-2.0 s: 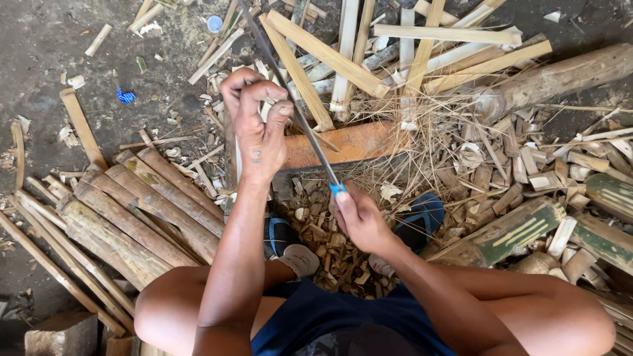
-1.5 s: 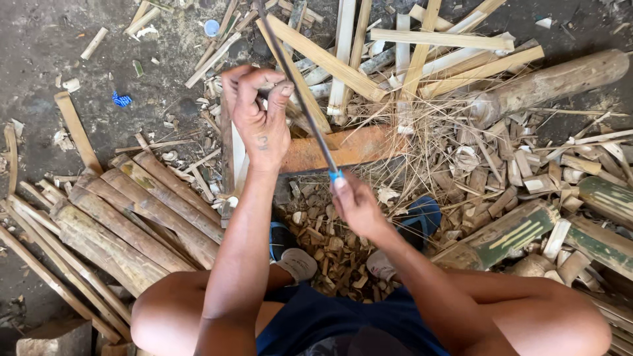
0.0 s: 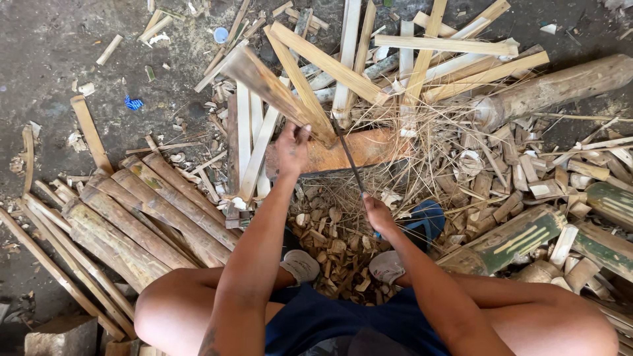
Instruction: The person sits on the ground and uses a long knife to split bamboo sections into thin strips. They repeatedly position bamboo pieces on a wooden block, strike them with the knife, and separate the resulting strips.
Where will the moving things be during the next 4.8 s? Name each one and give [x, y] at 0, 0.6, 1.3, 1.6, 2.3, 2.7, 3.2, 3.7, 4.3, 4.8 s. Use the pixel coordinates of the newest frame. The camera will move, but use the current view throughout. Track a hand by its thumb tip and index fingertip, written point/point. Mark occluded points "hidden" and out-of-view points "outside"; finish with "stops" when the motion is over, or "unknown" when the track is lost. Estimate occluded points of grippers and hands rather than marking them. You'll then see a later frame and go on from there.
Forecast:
long knife with blue handle: [355, 173] [353, 171] [341, 168] [314, 151] [329, 145] [313, 124] [318, 153] [231, 199] [247, 178] [210, 212]
bamboo slat with pale inner face: [280, 97] [280, 93] [274, 134] [274, 128] [283, 106] [270, 99] [229, 91] [149, 208] [203, 191] [162, 220]
left hand: [311, 120]/[300, 105] [310, 107]/[306, 103] [241, 100]/[250, 99] [244, 101]/[259, 99] [295, 87]/[261, 60] [279, 80]/[253, 73] [277, 121]/[260, 112] [177, 217]/[146, 229] [218, 185]/[206, 183] [216, 221]/[202, 220]
right hand: [364, 194]/[365, 211] [361, 197]/[360, 209] [349, 189]/[342, 201] [339, 200]/[333, 210] [342, 181]/[335, 189] [332, 178]/[325, 191] [330, 182]/[333, 200] [258, 218]/[266, 230] [269, 213]/[277, 217] [239, 238]/[248, 238]

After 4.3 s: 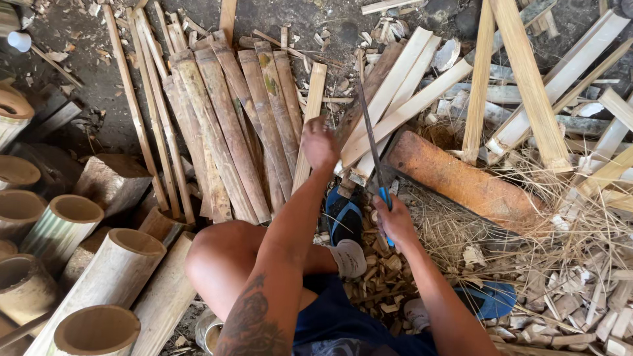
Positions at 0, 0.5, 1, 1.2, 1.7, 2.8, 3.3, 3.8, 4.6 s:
long knife with blue handle: [374, 148] [321, 158] [306, 150] [338, 150] [430, 125] outside outside outside outside
bamboo slat with pale inner face: [311, 124] [253, 126] [235, 132] [265, 144] stops
curved bamboo slat: [405, 113] [405, 113] [405, 113] [405, 113] [425, 105] outside outside outside outside
left hand: [333, 130]/[323, 121] [304, 159]/[293, 149] [257, 152]/[236, 142] [311, 132]/[314, 124] [376, 154]/[372, 140] [593, 271]/outside [592, 282]/outside [601, 279]/outside unknown
right hand: [374, 197]/[375, 203] [333, 202]/[337, 205] [321, 191]/[326, 195] [344, 185]/[349, 189] [422, 186]/[425, 195] outside outside outside outside

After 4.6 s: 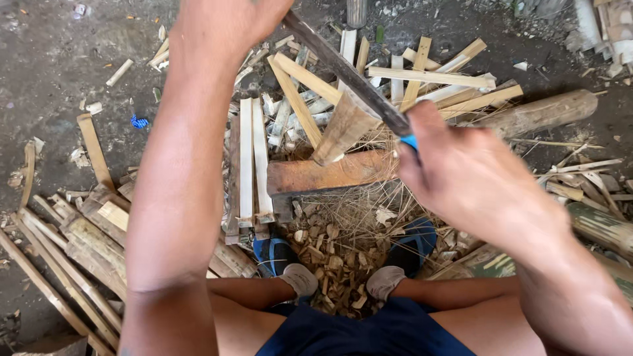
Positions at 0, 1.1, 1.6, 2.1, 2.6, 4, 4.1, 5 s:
long knife with blue handle: [351, 77] [320, 156] [343, 191] [304, 175] [326, 180] [320, 180] [320, 180] [335, 157]
curved bamboo slat: [346, 127] [345, 132] [338, 117] [235, 127] [314, 116] [295, 145] [296, 145] [332, 117]
thin white bamboo strip: hidden hidden hidden [265, 123] [317, 108] [308, 108] [310, 110] [343, 97]
right hand: [401, 147]/[398, 138] [362, 188]/[359, 179] [348, 197]/[350, 184] [303, 215]/[308, 216] [328, 199]/[336, 193] [327, 201]/[335, 199] [329, 199]/[337, 197] [340, 173]/[343, 171]

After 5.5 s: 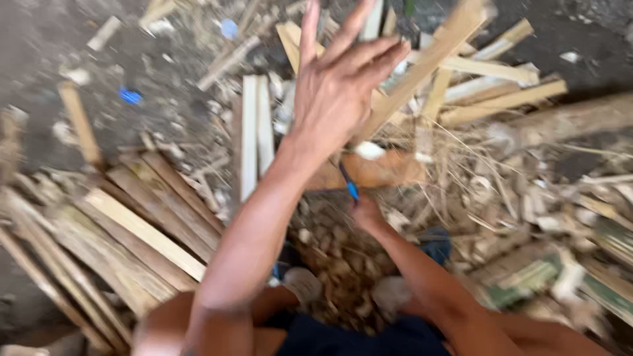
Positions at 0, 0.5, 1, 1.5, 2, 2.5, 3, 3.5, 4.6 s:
long knife with blue handle: [343, 170] [359, 173] [338, 128] [335, 133] [355, 167] [343, 163] [324, 121] [338, 145] [337, 144]
curved bamboo slat: [331, 124] [300, 126] [322, 138] [319, 138] [304, 139] [322, 142] [317, 130] [307, 125] [300, 117]
thin white bamboo strip: [420, 74] [456, 81] stops
left hand: [375, 53]/[412, 38] [264, 81]/[256, 75] [334, 112]/[318, 105] [312, 104]/[295, 102] [278, 118]/[267, 91] [330, 119]/[316, 108] [318, 92]/[306, 92] [285, 89]/[276, 85] [290, 80]/[245, 65]
right hand: [350, 177]/[351, 167] [366, 198]/[370, 198] [375, 205]/[362, 213] [361, 199]/[356, 206] [365, 195]/[361, 203] [356, 200]/[353, 212] [350, 187]/[344, 196] [357, 189]/[358, 199] [348, 196]/[342, 201]

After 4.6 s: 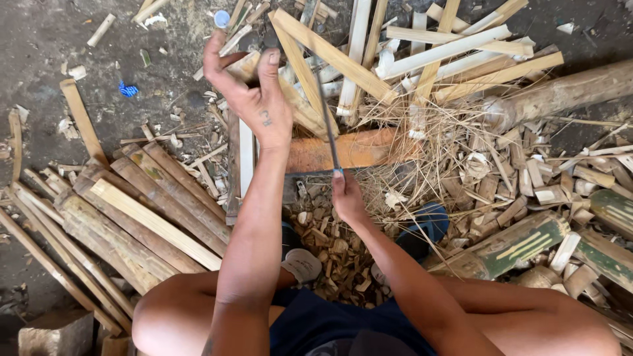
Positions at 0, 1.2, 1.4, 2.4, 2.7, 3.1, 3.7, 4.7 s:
long knife with blue handle: [328, 129] [342, 156] [297, 123] [327, 144] [318, 122] [309, 110] [326, 146] [217, 199]
curved bamboo slat: [284, 97] [291, 131] [286, 145] [271, 131] [273, 117] [261, 106] [217, 106] [131, 243]
left hand: [271, 58]/[224, 44] [278, 90]/[279, 77] [245, 84]/[252, 80] [282, 93]/[252, 59] [297, 86]/[259, 62] [286, 71]/[251, 58] [275, 121]/[252, 109] [213, 198]/[204, 193]
right hand: [341, 180]/[335, 186] [352, 194]/[351, 203] [330, 189]/[323, 190] [351, 181]/[351, 199] [341, 182]/[337, 193] [336, 178]/[331, 188] [338, 182]/[337, 197] [244, 226]/[252, 225]

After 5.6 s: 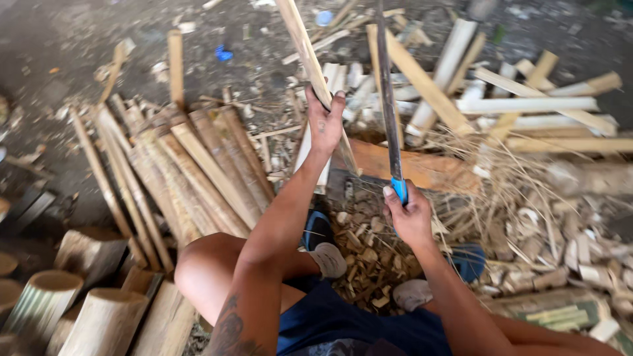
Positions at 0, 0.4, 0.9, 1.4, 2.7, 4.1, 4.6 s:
long knife with blue handle: [391, 124] [509, 131] [510, 130] [507, 124] [555, 82] [445, 138] [415, 141]
brown bamboo slat: [316, 81] [428, 106] [449, 153] [457, 157] [483, 122] [568, 96] [517, 111]
left hand: [342, 97]/[325, 82] [463, 119]/[456, 69] [471, 187]/[485, 134] [480, 187]/[490, 131] outside [444, 46]/[409, 71] [421, 86]/[393, 99]
right hand: [388, 189]/[391, 192] [483, 211]/[495, 192] [495, 219]/[505, 182] [506, 221]/[521, 201] [614, 175]/[619, 169] [471, 173]/[472, 161] [440, 174]/[439, 161]

